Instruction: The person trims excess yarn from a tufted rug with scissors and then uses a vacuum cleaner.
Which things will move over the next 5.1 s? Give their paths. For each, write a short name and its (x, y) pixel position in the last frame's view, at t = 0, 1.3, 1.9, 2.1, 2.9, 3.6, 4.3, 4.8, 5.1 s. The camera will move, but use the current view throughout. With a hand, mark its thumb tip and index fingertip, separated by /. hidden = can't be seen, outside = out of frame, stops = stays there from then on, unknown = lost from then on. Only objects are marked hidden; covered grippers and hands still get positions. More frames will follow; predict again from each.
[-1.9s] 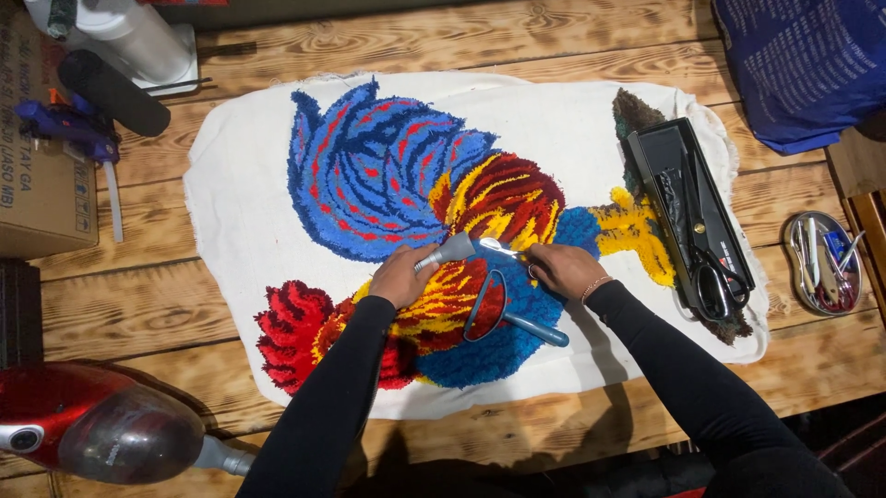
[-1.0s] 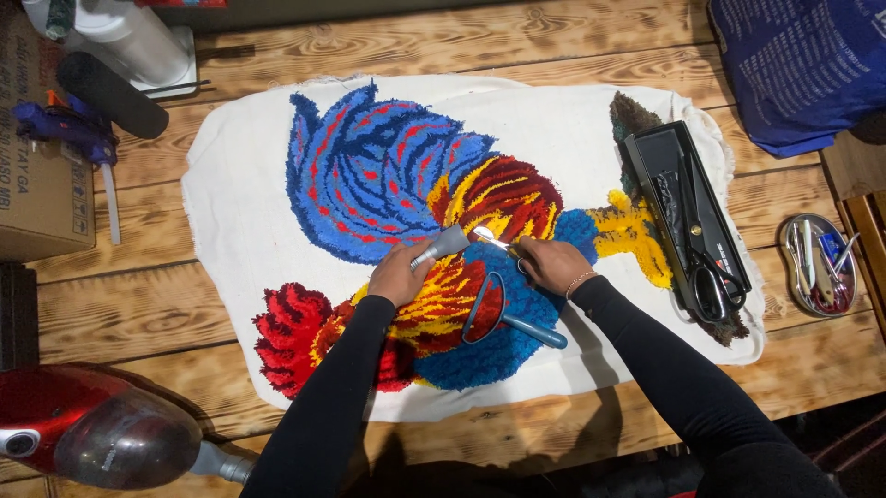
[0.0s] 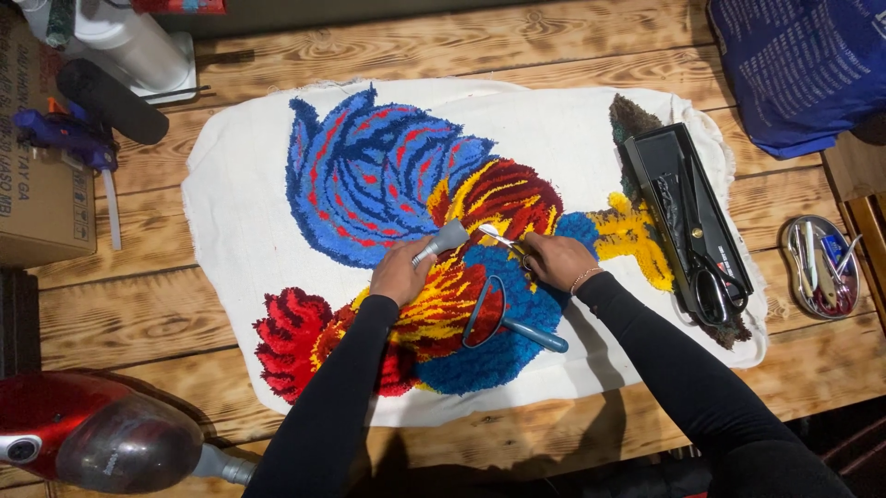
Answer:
small silver duckbill scissors: (509, 243) (496, 243) (487, 243) (486, 242) (485, 240) (480, 237) (472, 239) stops
gray vacuum hose nozzle: (444, 241) (432, 241) (430, 241) (431, 240) (418, 237) (418, 237) (414, 236) stops
left hand: (433, 257)/(431, 237) (418, 256)/(417, 236) (417, 256)/(415, 235) (417, 255)/(415, 235) (406, 255)/(403, 234) (407, 254)/(403, 235) (403, 252)/(399, 233) stops
right hand: (528, 261)/(530, 248) (515, 255)/(514, 244) (506, 262)/(509, 239) (503, 257)/(505, 241) (502, 262)/(508, 239) (495, 254)/(498, 240) (488, 256)/(494, 236) (483, 254)/(488, 237) (488, 249)/(489, 235)

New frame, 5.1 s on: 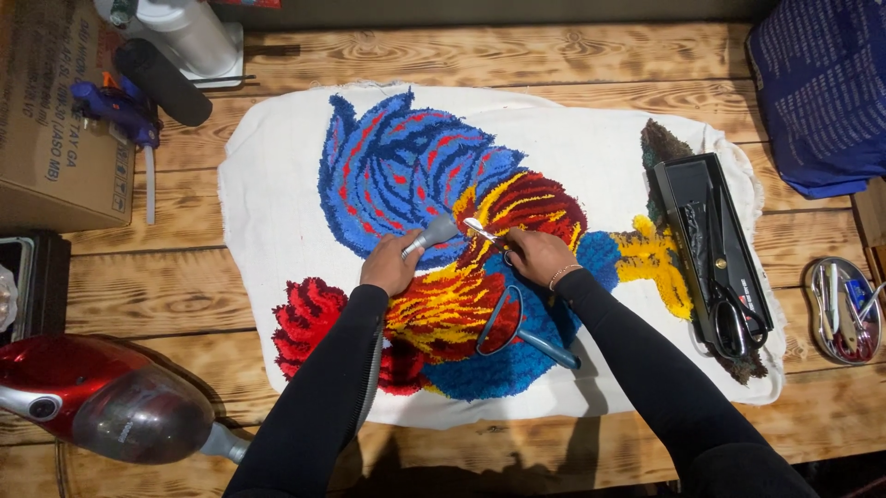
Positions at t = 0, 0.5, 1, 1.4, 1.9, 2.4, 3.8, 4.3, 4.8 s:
small silver duckbill scissors: (494, 239) (496, 240) (495, 243) (496, 241) (510, 240) (513, 243) (508, 241) stops
gray vacuum hose nozzle: (433, 234) (433, 234) (430, 235) (437, 238) (457, 240) (461, 238) (455, 236) (452, 235) (447, 232)
left hand: (420, 250)/(418, 230) (419, 251)/(418, 232) (416, 251)/(413, 232) (423, 253)/(422, 233) (447, 254)/(441, 234) (450, 254)/(447, 235) (443, 251)/(439, 230) (441, 250)/(439, 230) (436, 249)/(431, 228)
right hand: (509, 254)/(511, 240) (512, 255)/(514, 241) (513, 260)/(516, 246) (512, 258)/(517, 247) (525, 261)/(529, 246) (529, 261)/(531, 247) (520, 260)/(523, 247) stops

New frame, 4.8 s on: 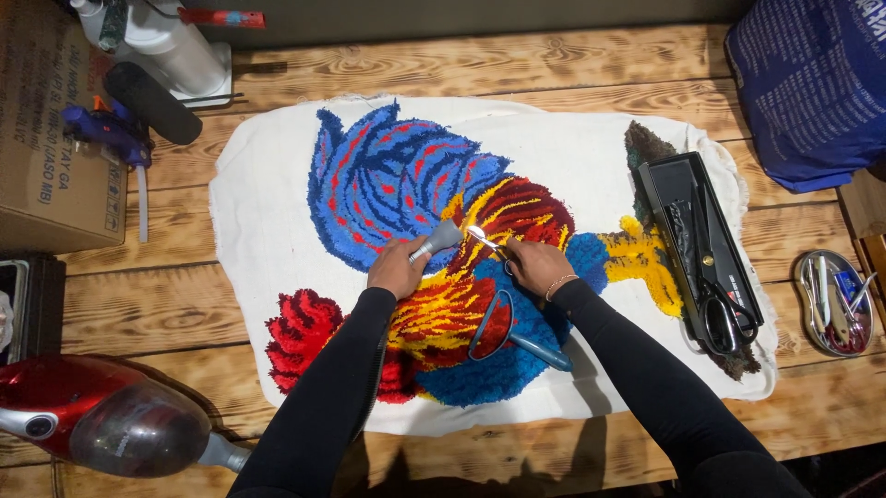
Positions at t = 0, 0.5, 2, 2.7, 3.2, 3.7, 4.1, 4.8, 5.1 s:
small silver duckbill scissors: (494, 248) (495, 246) (533, 248) (543, 248) (549, 250) (552, 250) (543, 245) (526, 238) (523, 237)
gray vacuum hose nozzle: (439, 239) (438, 240) (475, 247) (486, 245) (489, 245) (488, 243) (484, 240) (469, 237) (465, 234)
left hand: (428, 256)/(424, 236) (427, 256)/(423, 237) (464, 262)/(462, 243) (477, 262)/(472, 243) (479, 261)/(474, 242) (477, 260)/(473, 242) (473, 258)/(469, 239) (461, 253)/(456, 235) (455, 251)/(451, 232)
right hand: (510, 264)/(511, 251) (509, 264)/(513, 253) (544, 269)/(553, 257) (559, 268)/(564, 258) (563, 271)/(569, 257) (567, 270)/(570, 258) (557, 263)/(559, 254) (537, 259)/(546, 240) (537, 255)/(542, 247)

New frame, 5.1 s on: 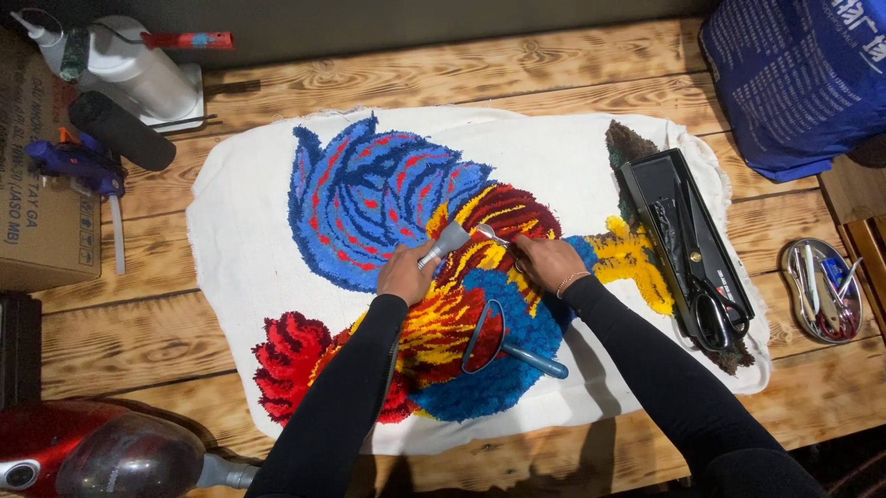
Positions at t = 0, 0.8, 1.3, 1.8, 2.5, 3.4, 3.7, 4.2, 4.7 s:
small silver duckbill scissors: (504, 242) (501, 245) (497, 243) (493, 242) (494, 236) (489, 243) (485, 244) (480, 244) (476, 239)
gray vacuum hose nozzle: (446, 242) (444, 243) (443, 241) (439, 242) (439, 240) (437, 243) (432, 241) stops
left hand: (437, 261)/(432, 241) (436, 261)/(429, 241) (434, 261)/(428, 241) (431, 260)/(425, 241) (429, 259)/(425, 240) (429, 262)/(423, 242) (423, 261)/(417, 242) stops
right hand: (519, 259)/(523, 250) (515, 264)/(520, 245) (511, 260)/(517, 243) (505, 260)/(512, 240) (507, 252)/(510, 239) (505, 260)/(508, 247) (499, 263)/(505, 241) (498, 263)/(503, 245) (492, 256)/(497, 241)

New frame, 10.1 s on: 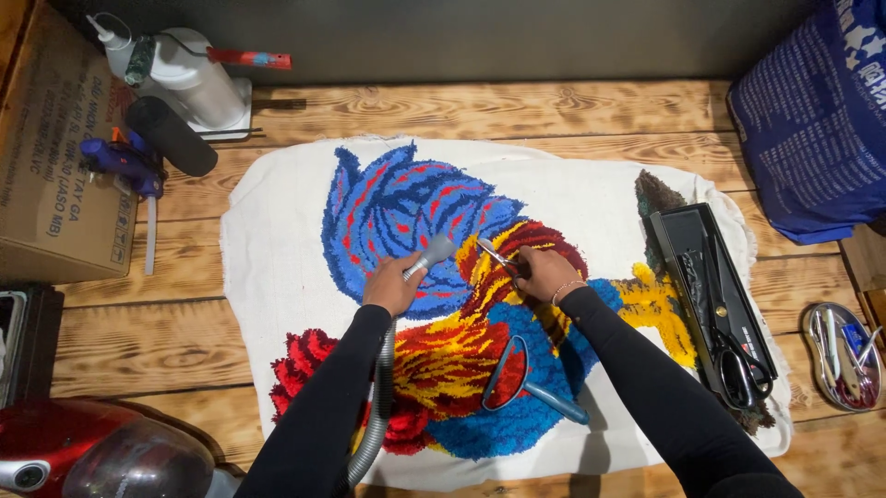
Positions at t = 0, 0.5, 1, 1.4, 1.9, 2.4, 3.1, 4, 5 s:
small silver duckbill scissors: (503, 261) (497, 262) (495, 267) (495, 263) (486, 261) (488, 257) (477, 260) (489, 269) (477, 280)
gray vacuum hose nozzle: (433, 253) (459, 263) (440, 259) (435, 259) (436, 256) (430, 256) (422, 256) (424, 259) (429, 277)
left hand: (424, 272)/(420, 252) (449, 276)/(445, 260) (435, 277)/(430, 261) (425, 278)/(418, 260) (426, 276)/(421, 258) (421, 275)/(417, 257) (414, 275)/(407, 256) (414, 278)/(409, 261) (416, 294)/(414, 274)
right hand: (518, 280)/(522, 263) (513, 278)/(515, 259) (508, 289)/(517, 261) (510, 280)/(514, 265) (504, 278)/(508, 264) (506, 273)/(510, 261) (490, 278)/(498, 265) (503, 289)/(511, 267) (495, 299)/(500, 281)

